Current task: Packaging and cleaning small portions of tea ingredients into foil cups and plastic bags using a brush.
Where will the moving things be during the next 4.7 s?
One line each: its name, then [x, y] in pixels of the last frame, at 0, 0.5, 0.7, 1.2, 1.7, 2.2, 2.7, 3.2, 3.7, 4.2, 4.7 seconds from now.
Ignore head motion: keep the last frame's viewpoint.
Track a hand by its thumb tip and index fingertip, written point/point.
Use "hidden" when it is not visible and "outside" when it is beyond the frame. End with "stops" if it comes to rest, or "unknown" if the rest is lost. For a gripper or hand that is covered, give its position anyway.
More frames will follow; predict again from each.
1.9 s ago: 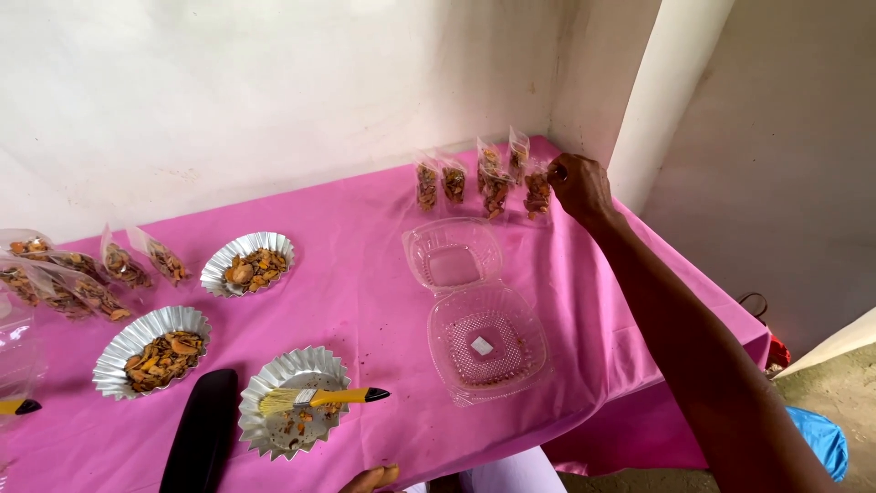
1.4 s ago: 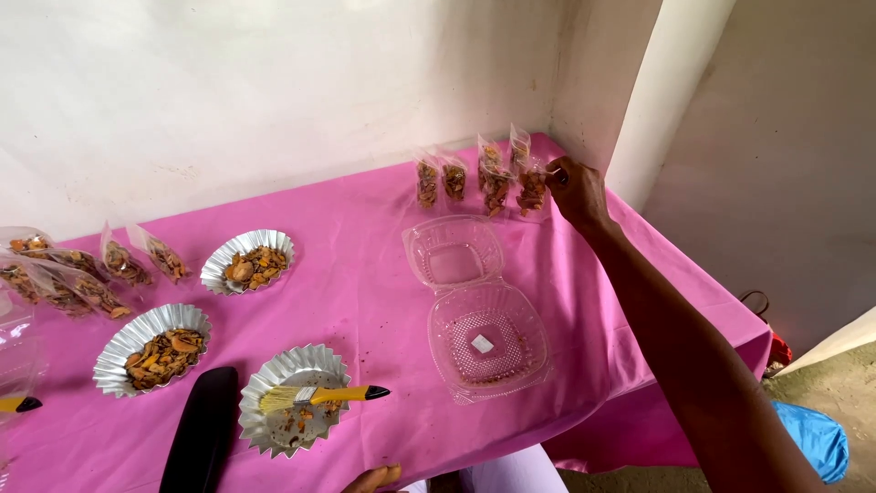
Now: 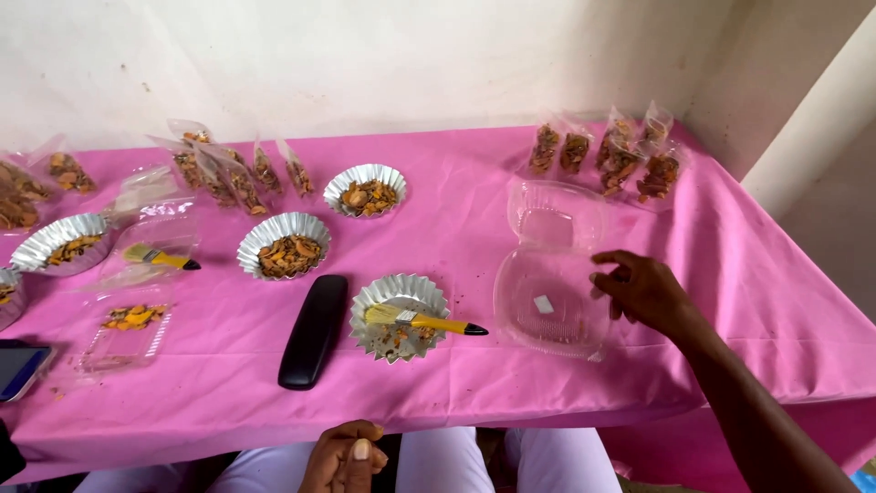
clear plastic clamshell container: [554, 267] [537, 254] [541, 245] [482, 215] [387, 198] [313, 233] [298, 312] [430, 145] [501, 234] [486, 238] [486, 246]
left hand: [360, 446]/[380, 461] [386, 414]/[403, 423] [396, 353]/[409, 351] [366, 162]/[381, 191] [312, 172]/[302, 173] [240, 229]/[212, 225] [235, 306]/[197, 318] [348, 132]/[326, 127] [406, 178]/[401, 179] [354, 209]/[355, 217] [247, 268]/[248, 278]
right hand: [594, 276]/[592, 260] [573, 262]/[575, 259] [579, 243]/[576, 237] [533, 203]/[522, 182] [435, 199]/[419, 177] [424, 243]/[408, 230] [439, 268]/[421, 270] [509, 173]/[497, 145] [545, 235]/[534, 217] [528, 243]/[519, 219] [531, 246]/[517, 226]

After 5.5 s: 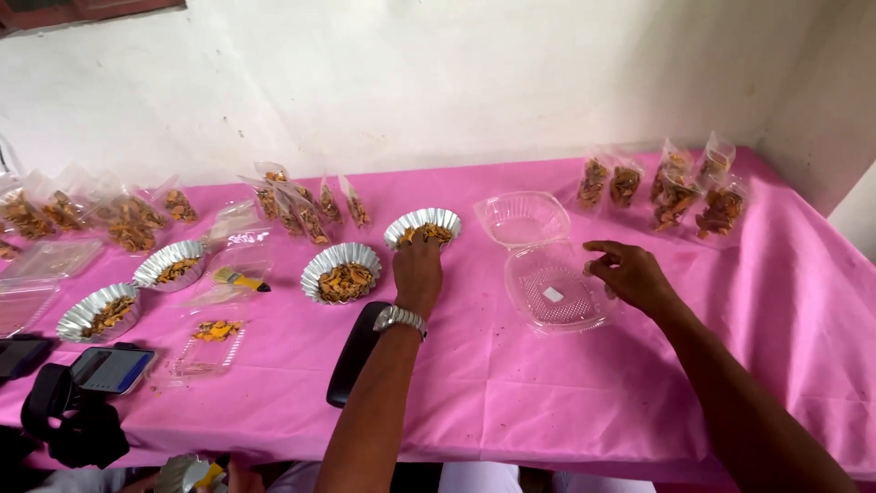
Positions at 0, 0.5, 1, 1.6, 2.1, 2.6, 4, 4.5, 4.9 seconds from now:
clear plastic clamshell container: [542, 260] [541, 254] [547, 269] [547, 269] [547, 269] [551, 269] [575, 316] stops
fluted foil cup of dried turmeric pieces: [423, 230] [467, 353] [469, 354] [469, 354] [469, 354] [469, 352] [463, 360] stops
left hand: [433, 252]/[432, 255] [473, 411]/[476, 398] [391, 387]/[385, 386] [384, 373]/[356, 338] [376, 374]/[344, 342] [471, 409]/[467, 392] [351, 423]/[342, 402] [300, 303]/[292, 289] [223, 481]/[219, 463]
right hand: [592, 272]/[584, 253] [591, 262]/[584, 245] [596, 267]/[604, 246] [528, 352]/[519, 318] [539, 406]/[533, 381] [580, 354]/[569, 312] [545, 436]/[537, 409] [546, 429]/[539, 406] [551, 435]/[547, 411]

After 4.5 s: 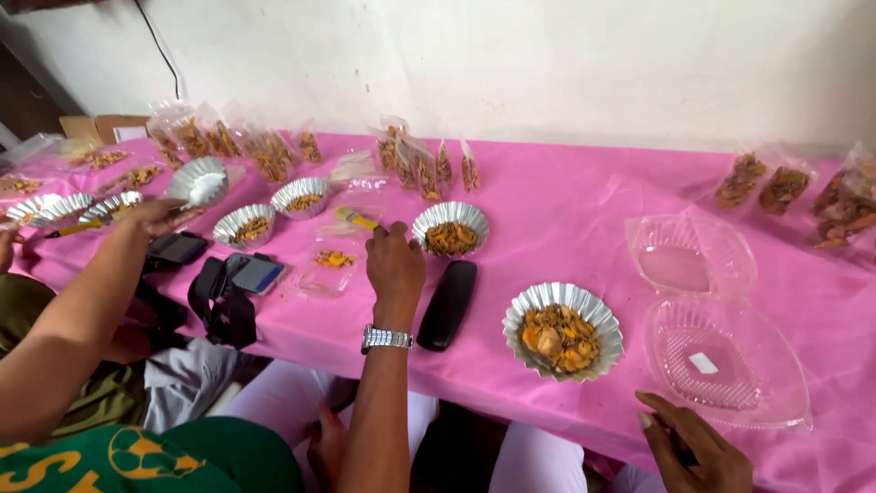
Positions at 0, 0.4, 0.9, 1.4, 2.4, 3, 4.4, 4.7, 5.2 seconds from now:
yellow-handled brush: hidden hidden [292, 369] [417, 341] [650, 335] [672, 393] [629, 383] [626, 384] [596, 377]
left hand: [411, 242]/[406, 228] [334, 377]/[332, 361] [274, 411]/[267, 402] [433, 377]/[435, 388] [648, 427]/[630, 366] [530, 340]/[550, 332] [540, 333]/[545, 331] [545, 332]/[547, 329] [535, 317]/[536, 313]
right hand: [644, 417]/[640, 393] [648, 424]/[649, 400] [654, 417]/[654, 398] [652, 423]/[649, 402] [668, 384]/[641, 341] [660, 409]/[656, 383] [623, 394]/[623, 361] [621, 394]/[618, 360] [586, 388]/[593, 359]

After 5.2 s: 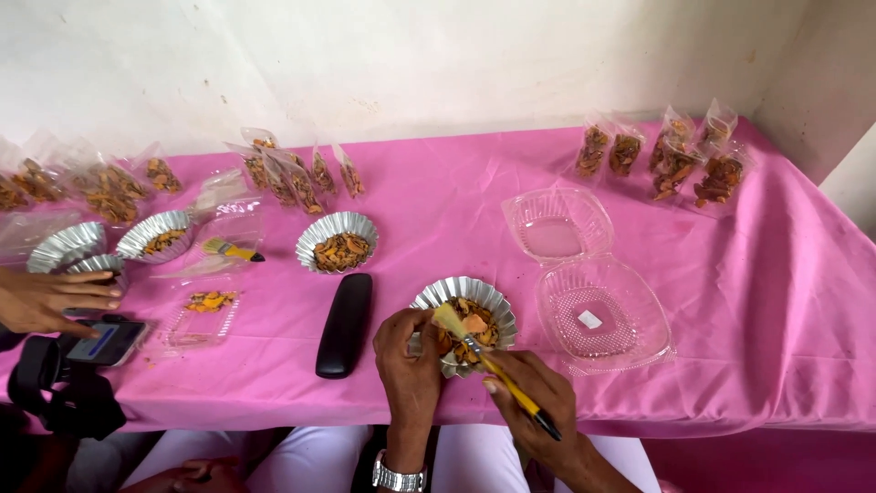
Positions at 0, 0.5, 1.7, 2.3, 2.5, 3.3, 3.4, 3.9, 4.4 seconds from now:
yellow-handled brush: [494, 370] [485, 379] [492, 364] [495, 371] [488, 367] [509, 358] [505, 359] [510, 370] [488, 378]
dried turmeric chunk: [447, 333] [447, 333] [447, 333] [447, 333] [447, 333] [447, 333] [447, 333] [443, 322] [427, 328]
right hand: [487, 383]/[487, 354] [478, 384]/[475, 363] [483, 371]/[482, 344] [490, 376]/[483, 355] [485, 374]/[478, 352] [502, 358]/[497, 340] [500, 361]/[493, 341] [502, 370]/[499, 351] [487, 386]/[478, 363]

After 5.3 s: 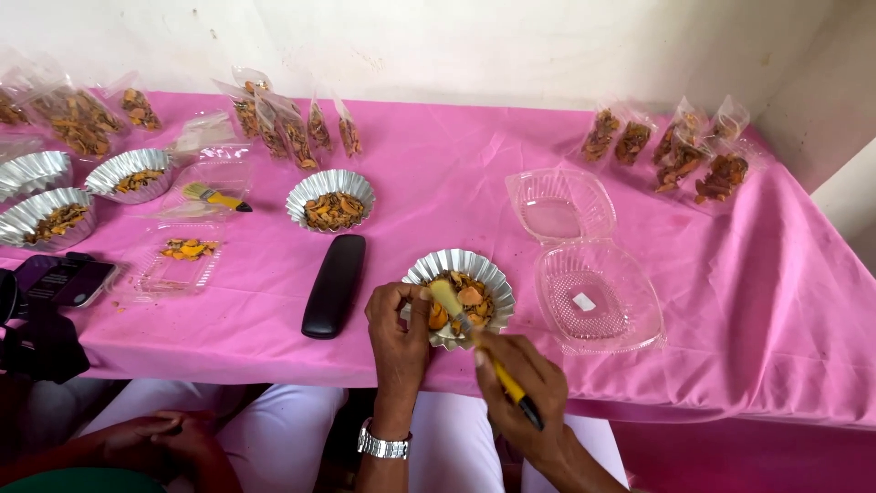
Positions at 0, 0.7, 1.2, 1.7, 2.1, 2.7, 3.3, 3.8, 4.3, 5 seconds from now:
yellow-handled brush: [486, 352] [496, 343] [547, 316] [664, 320] [568, 333] [517, 347] [491, 350] [505, 304] [469, 283] [465, 286]
dried turmeric chunk: [423, 292] [429, 289] [450, 291] [595, 311] stops
left hand: [424, 292]/[422, 302] [416, 292]/[417, 300] [447, 294]/[449, 294] [481, 300]/[490, 299] [432, 306]/[431, 304] [435, 301]/[438, 305] [436, 296]/[436, 294] [425, 292]/[422, 295] [430, 293]/[431, 301] [428, 295]/[429, 301]
right hand: [480, 358]/[477, 336] [489, 347]/[488, 325] [538, 322]/[543, 320] [664, 310]/[667, 292] [555, 335]/[560, 312] [509, 349]/[509, 327] [481, 354]/[479, 330] [495, 315]/[488, 294] [449, 295]/[453, 287] [449, 298]/[452, 289]

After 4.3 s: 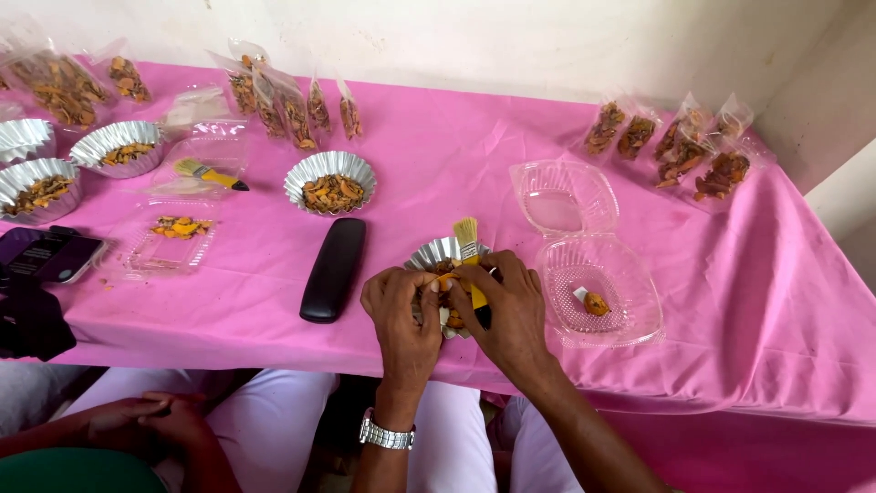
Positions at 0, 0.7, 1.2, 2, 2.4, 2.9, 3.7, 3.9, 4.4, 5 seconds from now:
yellow-handled brush: [474, 271] [469, 273] [470, 269] [469, 271] [477, 272] [467, 271] [468, 336] [484, 335] [490, 330] [472, 349]
round orange turmeric slice: [441, 279] [442, 282] [443, 278] [444, 280] [446, 281] [441, 277] [421, 279] [427, 275] stops
left hand: [434, 280]/[435, 287] [432, 281]/[433, 287] [429, 282]/[432, 288] [428, 281]/[432, 288] [426, 285]/[436, 273] [434, 286]/[433, 287] [415, 284]/[418, 286] stops
right hand: [454, 283]/[458, 274] [453, 286]/[456, 277] [447, 289]/[454, 269] [452, 288]/[455, 273] [464, 278]/[463, 274] [444, 289]/[448, 270] [469, 343]/[455, 320] [485, 341]/[470, 320] [488, 338]/[476, 312] [475, 350]/[464, 324]

